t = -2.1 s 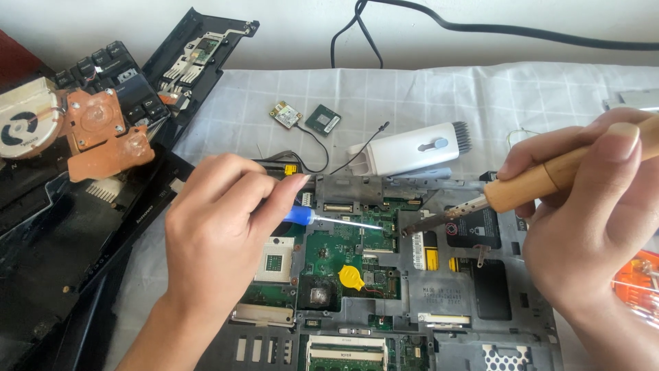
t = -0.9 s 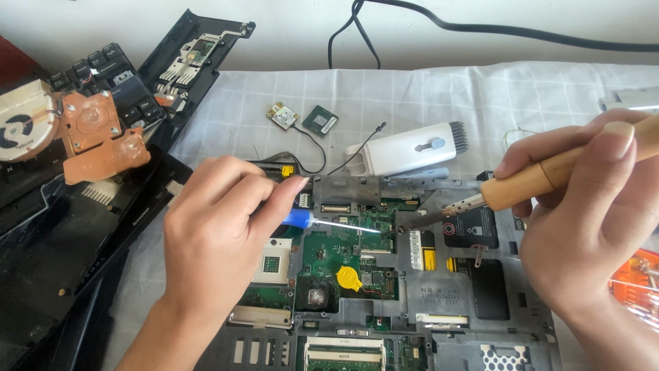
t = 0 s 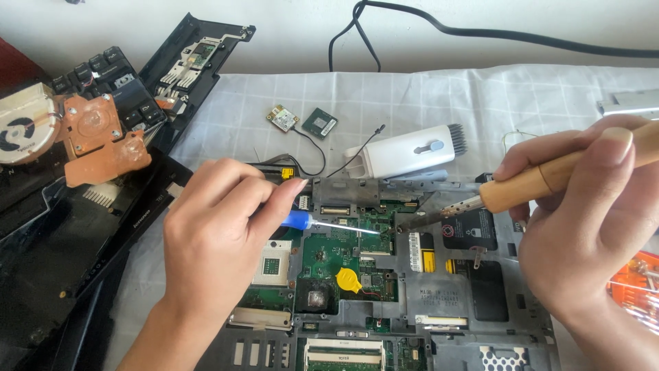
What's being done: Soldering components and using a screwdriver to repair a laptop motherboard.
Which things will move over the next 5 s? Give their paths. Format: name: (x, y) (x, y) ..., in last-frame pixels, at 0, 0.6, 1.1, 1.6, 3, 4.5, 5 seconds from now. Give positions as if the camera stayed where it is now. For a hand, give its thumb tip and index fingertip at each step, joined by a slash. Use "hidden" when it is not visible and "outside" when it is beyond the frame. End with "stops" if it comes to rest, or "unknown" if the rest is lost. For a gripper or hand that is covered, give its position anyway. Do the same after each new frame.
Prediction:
left hand: (297, 179)/(264, 216) (298, 181)/(266, 215) (302, 182)/(268, 216) (302, 185)/(264, 217) (293, 182)/(259, 214) (280, 170)/(249, 212) (282, 172)/(248, 212)
right hand: (618, 145)/(582, 141) (620, 146)/(584, 147) (609, 138)/(554, 153) (612, 139)/(562, 149) (627, 142)/(586, 144) (623, 151)/(593, 157) (627, 151)/(594, 153)

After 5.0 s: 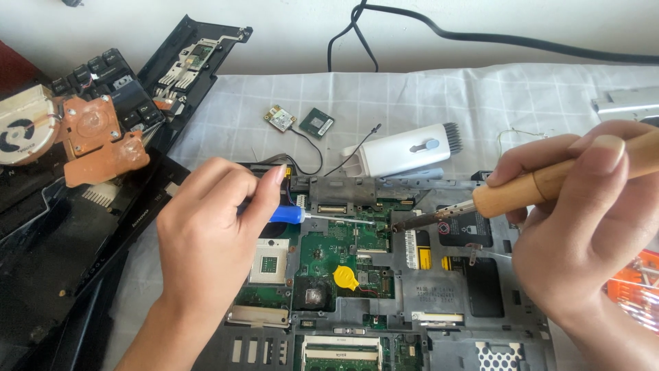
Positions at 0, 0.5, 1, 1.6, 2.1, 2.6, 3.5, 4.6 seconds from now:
blue-handled screwdriver: (297, 214) (291, 214) (282, 210) (229, 228) (234, 229) stops
wooden-handled soldering iron: (515, 193) (529, 193) (523, 190) (445, 193) (442, 196) stops
left hand: (276, 171)/(243, 211) (270, 172)/(242, 208) (252, 159)/(217, 213) (186, 160)/(172, 216) (198, 165)/(177, 217) (201, 164)/(180, 215) (202, 166)/(177, 216) (201, 168)/(174, 217)
right hand: (609, 147)/(580, 150) (590, 155)/(566, 158) (596, 154)/(551, 155) (487, 152)/(456, 192) (481, 153)/(460, 196) (484, 155)/(466, 188) (484, 158)/(461, 184) (481, 160)/(468, 181)

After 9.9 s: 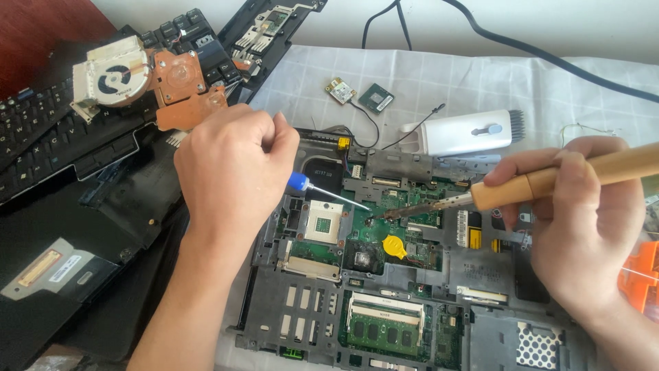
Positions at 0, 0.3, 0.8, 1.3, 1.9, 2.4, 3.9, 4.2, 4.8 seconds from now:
wooden-handled soldering iron: (517, 190) (520, 197) (522, 216) (523, 211) (523, 214) (527, 198) (516, 183) stops
left hand: (277, 121)/(256, 164) (275, 121)/(257, 166) (278, 120)/(256, 163) (278, 121)/(254, 165) (279, 122)/(255, 164) (275, 117)/(251, 163) (274, 104)/(248, 161) stops
right hand: (568, 154)/(563, 168) (568, 169)/(568, 183) (578, 201)/(585, 202) (574, 192)/(582, 194) (574, 198)/(579, 201) (576, 176)/(577, 188) (572, 144)/(553, 173) (570, 143)/(558, 176) (574, 145)/(557, 171)

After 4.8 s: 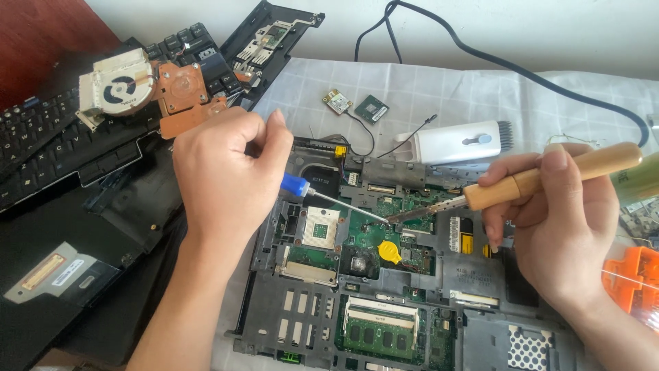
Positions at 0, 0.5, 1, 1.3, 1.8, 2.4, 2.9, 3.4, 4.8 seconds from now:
blue-handled screwdriver: (303, 189) (304, 188) (303, 188) (304, 187) (304, 188) (312, 206) (308, 189) (306, 187) (303, 184)
wooden-handled soldering iron: (506, 190) (507, 189) (509, 188) (506, 190) (508, 190) (524, 190) (530, 184) (530, 188) (501, 185)
left hand: (276, 116)/(251, 166) (275, 115)/(251, 168) (275, 114)/(251, 167) (276, 114)/(252, 168) (276, 115)/(251, 167) (298, 128)/(267, 180) (283, 117)/(255, 168) (274, 111)/(247, 167) (270, 102)/(244, 163)
right hand: (556, 152)/(543, 177) (557, 152)/(540, 180) (560, 153)/(546, 180) (558, 153)/(538, 183) (560, 153)/(547, 181) (584, 143)/(535, 194) (587, 140)/(531, 189) (581, 142)/(546, 189) (545, 145)/(516, 181)

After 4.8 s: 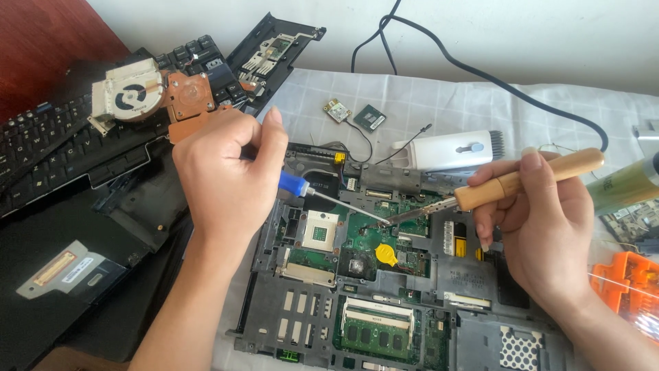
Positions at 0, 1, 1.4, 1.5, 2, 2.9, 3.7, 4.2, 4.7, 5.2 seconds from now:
wooden-handled soldering iron: (491, 191) (491, 190) (491, 190) (492, 190) (492, 192) (496, 198) (494, 198) (511, 197) (524, 204) (528, 211)
left hand: (271, 110)/(247, 168) (277, 115)/(249, 169) (275, 115)/(248, 169) (275, 115)/(250, 169) (278, 116)/(251, 169) (276, 116)/(249, 170) (278, 118)/(251, 170) (279, 122)/(254, 172) (272, 118)/(251, 172) (289, 124)/(262, 176)
right hand: (531, 153)/(505, 187) (531, 153)/(503, 186) (530, 154)/(506, 186) (531, 154)/(505, 187) (532, 155)/(519, 184) (538, 164)/(535, 187) (537, 164)/(530, 186) (558, 168)/(545, 192) (570, 174)/(563, 183) (598, 182)/(573, 182)

